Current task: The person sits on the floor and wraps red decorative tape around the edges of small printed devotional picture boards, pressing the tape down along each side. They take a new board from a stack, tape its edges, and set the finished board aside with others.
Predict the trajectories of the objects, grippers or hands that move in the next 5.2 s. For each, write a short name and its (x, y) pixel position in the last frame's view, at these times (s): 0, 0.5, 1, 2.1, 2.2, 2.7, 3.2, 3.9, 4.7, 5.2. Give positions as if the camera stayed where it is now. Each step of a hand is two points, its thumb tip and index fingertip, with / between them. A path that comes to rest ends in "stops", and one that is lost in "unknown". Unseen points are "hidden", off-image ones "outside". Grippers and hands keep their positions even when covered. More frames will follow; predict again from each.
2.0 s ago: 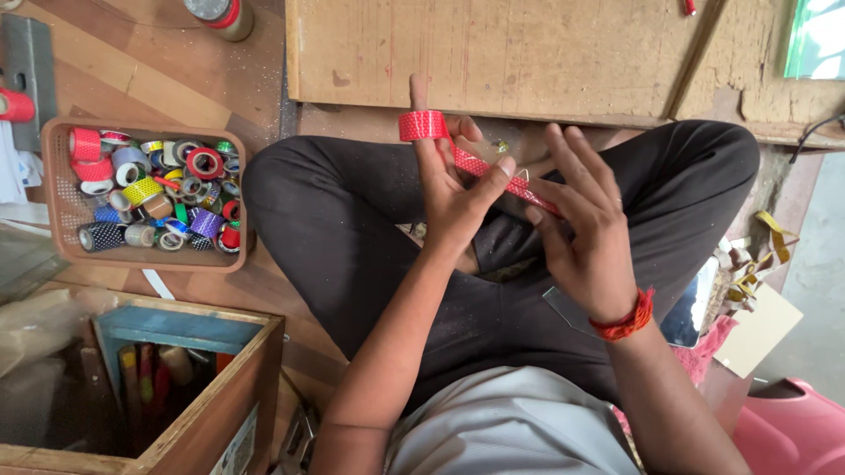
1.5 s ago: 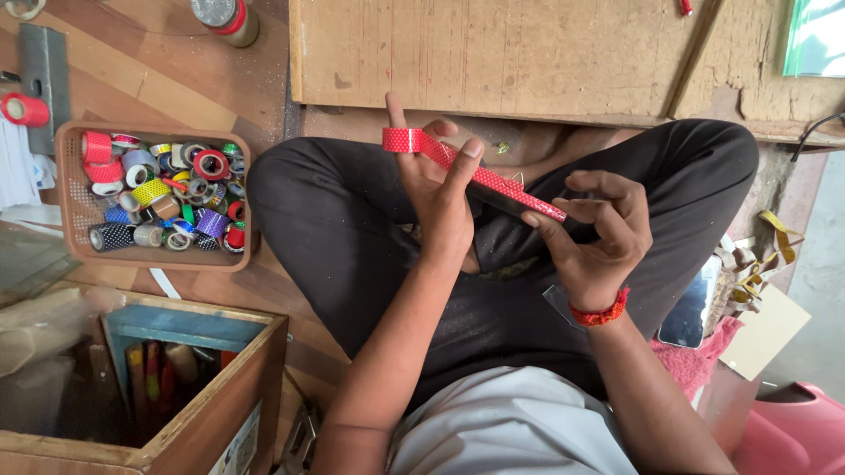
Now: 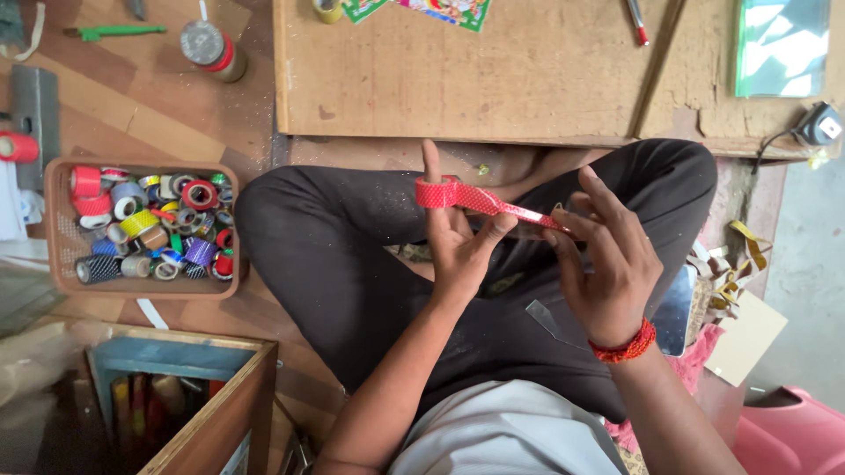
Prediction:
red dotted tape roll: (436, 194) (463, 202) (449, 192) (447, 185) (448, 185) (447, 187) (468, 167) (375, 119) (371, 127) (378, 129)
red-edged picture board: (522, 216) (560, 233) (532, 235) (543, 238) (545, 239) (540, 239) (542, 225) (479, 186) stops
left hand: (511, 219)/(423, 148) (546, 230)/(447, 151) (522, 236)/(436, 143) (516, 228)/(435, 137) (518, 229)/(437, 135) (515, 231)/(436, 139) (541, 225)/(484, 107) (420, 130)/(391, 100) (421, 134)/(368, 92) (426, 132)/(370, 95)
right hand: (549, 227)/(564, 216) (578, 245)/(599, 235) (558, 260)/(556, 232) (553, 255)/(571, 244) (556, 257)/(574, 247) (552, 257)/(550, 233) (536, 252)/(546, 224) (515, 199)/(515, 177) (514, 199)/(515, 177) (540, 180)/(538, 160)

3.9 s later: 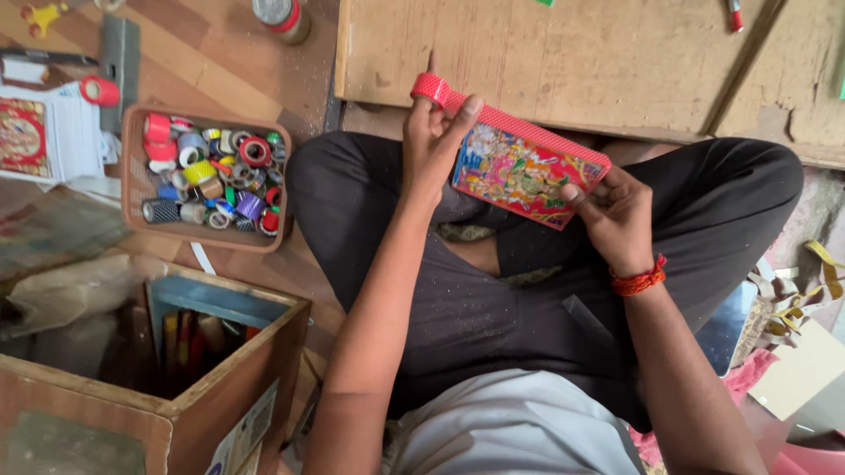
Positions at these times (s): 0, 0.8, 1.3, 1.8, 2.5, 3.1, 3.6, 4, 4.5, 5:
red dotted tape roll: (430, 90) (425, 97) (432, 100) (438, 81) (432, 89) (413, 124) (415, 127) (424, 143) stops
red-edged picture board: (528, 169) (522, 171) (528, 174) (525, 162) (521, 168) (509, 188) (504, 179) (510, 185) (496, 181) (522, 195)
left hand: (474, 104)/(448, 72) (475, 108)/(427, 61) (481, 106)/(429, 63) (487, 89)/(435, 42) (473, 101)/(432, 52) (481, 132)/(402, 84) (472, 126)/(406, 84) (466, 147)/(410, 107) (473, 163)/(418, 106) (479, 166)/(424, 109)
right hand: (565, 186)/(568, 163) (563, 186)/(568, 164) (595, 168)/(596, 147) (596, 171)/(589, 139) (511, 118)/(523, 123) (497, 151)/(516, 136) (547, 200)/(540, 149) (556, 226)/(576, 168) (470, 183)/(466, 147) (583, 212)/(579, 189)

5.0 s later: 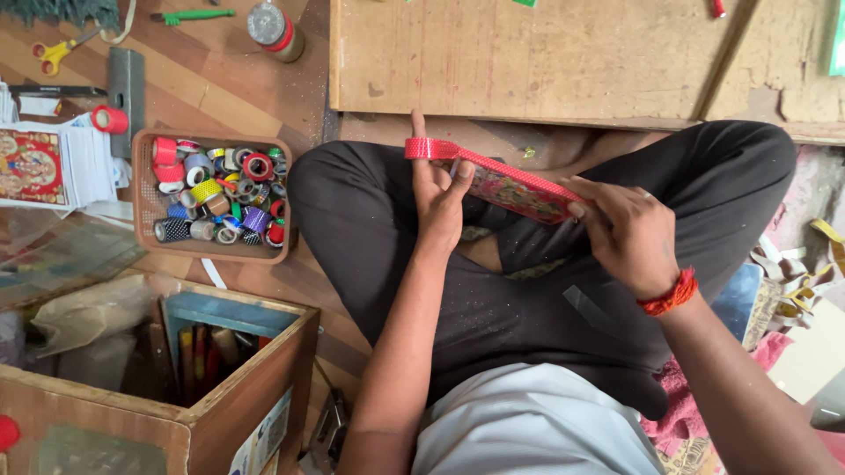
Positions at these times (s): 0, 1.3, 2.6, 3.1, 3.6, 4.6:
red dotted tape roll: (420, 148) (461, 68) (459, 84) (450, 86) (436, 104) (423, 129)
red-edged picture board: (515, 190) (539, 164) (528, 168) (518, 168) (508, 184) (522, 202)
small clear glass strip: (585, 310) (585, 310) (585, 310) (585, 310) (585, 310) (596, 278)
left hand: (471, 165)/(416, 114) (524, 98)/(471, 37) (521, 102)/(467, 44) (484, 100)/(456, 49) (503, 115)/(430, 60) (499, 169)/(430, 89)
right hand: (575, 203)/(570, 181) (572, 176)/(573, 164) (596, 165)/(583, 113) (528, 113)/(527, 106) (525, 154)/(525, 124) (585, 307)/(591, 288)

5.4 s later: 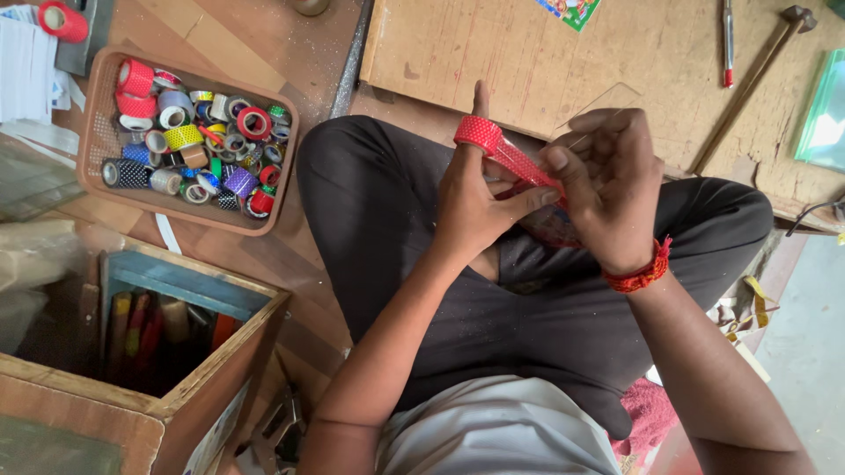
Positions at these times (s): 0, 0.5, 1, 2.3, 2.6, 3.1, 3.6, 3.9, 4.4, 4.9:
red dotted tape roll: (478, 133) (479, 142) (514, 167) (437, 135) (401, 46) (404, 56) (410, 47) (414, 39) (411, 33) (411, 31)
red-edged picture board: (549, 211) (566, 215) (567, 226) (516, 190) (578, 51) outside stops
small clear glass strip: (602, 108) (607, 280) (565, 366) stops
plain tan backing board: hidden hidden hidden hidden hidden outside outside outside outside (611, 80)
left hand: (555, 193)/(471, 90) (549, 184)/(489, 102) (603, 239)/(550, 125) (523, 157)/(461, 91) (473, 58)/(436, 36) (457, 69)/(413, 73) (462, 51)/(415, 52) (454, 34)/(415, 12) outside (405, 7)/(401, 4)
right hand: (560, 146)/(582, 128) (630, 315)/(627, 315) (609, 248)/(618, 220) (575, 239)/(586, 222) (638, 128)/(628, 120) outside outside outside outside (567, 116)/(549, 114)

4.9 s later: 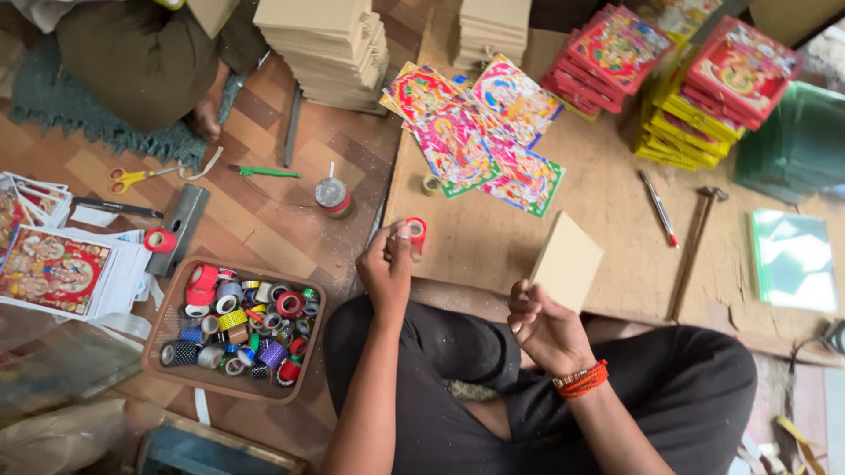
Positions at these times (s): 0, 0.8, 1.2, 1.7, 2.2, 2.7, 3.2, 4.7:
plain tan backing board: (566, 263) (534, 269) (534, 269) (534, 269) (534, 269) (534, 269) (542, 274) hidden
blue-bordered deity print: (514, 100) (515, 102) (502, 99) (598, 124) (590, 212) (537, 265) (517, 266) (512, 265)
left hand: (406, 229)/(403, 224) (494, 281)/(493, 263) (480, 263)/(476, 251) (473, 267)/(473, 257) (475, 271)/(474, 262) (484, 291)/(474, 273) (504, 305)/(506, 275) (512, 299)/(510, 268)
right hand: (539, 291)/(524, 290) (550, 121)/(559, 105) (537, 99)/(545, 89) (672, 153)/(676, 155) (667, 242)/(669, 236) (524, 325)/(511, 323) (573, 324)/(580, 297) (741, 282)/(792, 270)

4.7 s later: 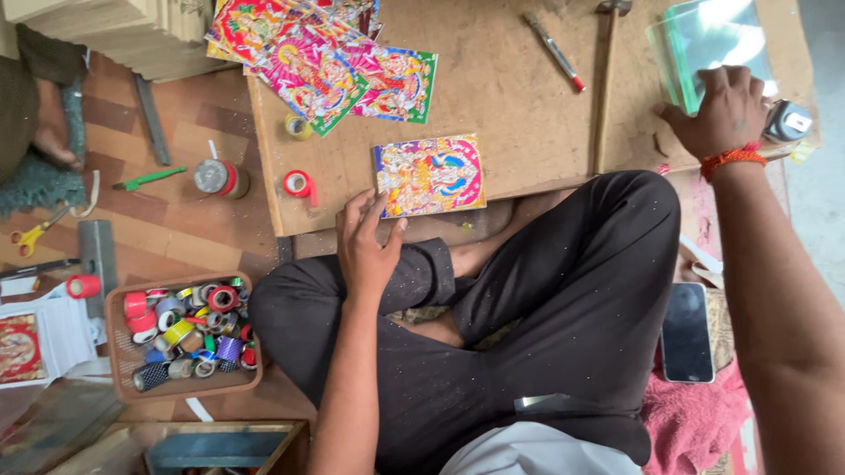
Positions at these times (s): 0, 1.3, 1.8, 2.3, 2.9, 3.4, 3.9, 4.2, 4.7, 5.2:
clear glass cover sheet: (720, 46) (427, 176) (430, 176) (426, 183) (425, 183) (427, 179) (425, 179) (422, 180) stops
left hand: (403, 221)/(386, 191) (384, 228)/(372, 201) (386, 218)/(384, 203) (379, 218)/(375, 202) (378, 215)/(374, 197) (385, 208)/(376, 187) (384, 206)/(374, 187) (382, 207)/(372, 189) (316, 182)/(280, 163) (316, 185)/(284, 177)
right hand: (650, 106)/(701, 69) (468, 217)/(452, 174) (480, 211)/(472, 192) (473, 226)/(463, 200) (480, 174)/(461, 159) (482, 175)/(469, 163) (487, 180)/(472, 173) (486, 182)/(472, 176) (455, 323)/(416, 308) (429, 337)/(412, 323)

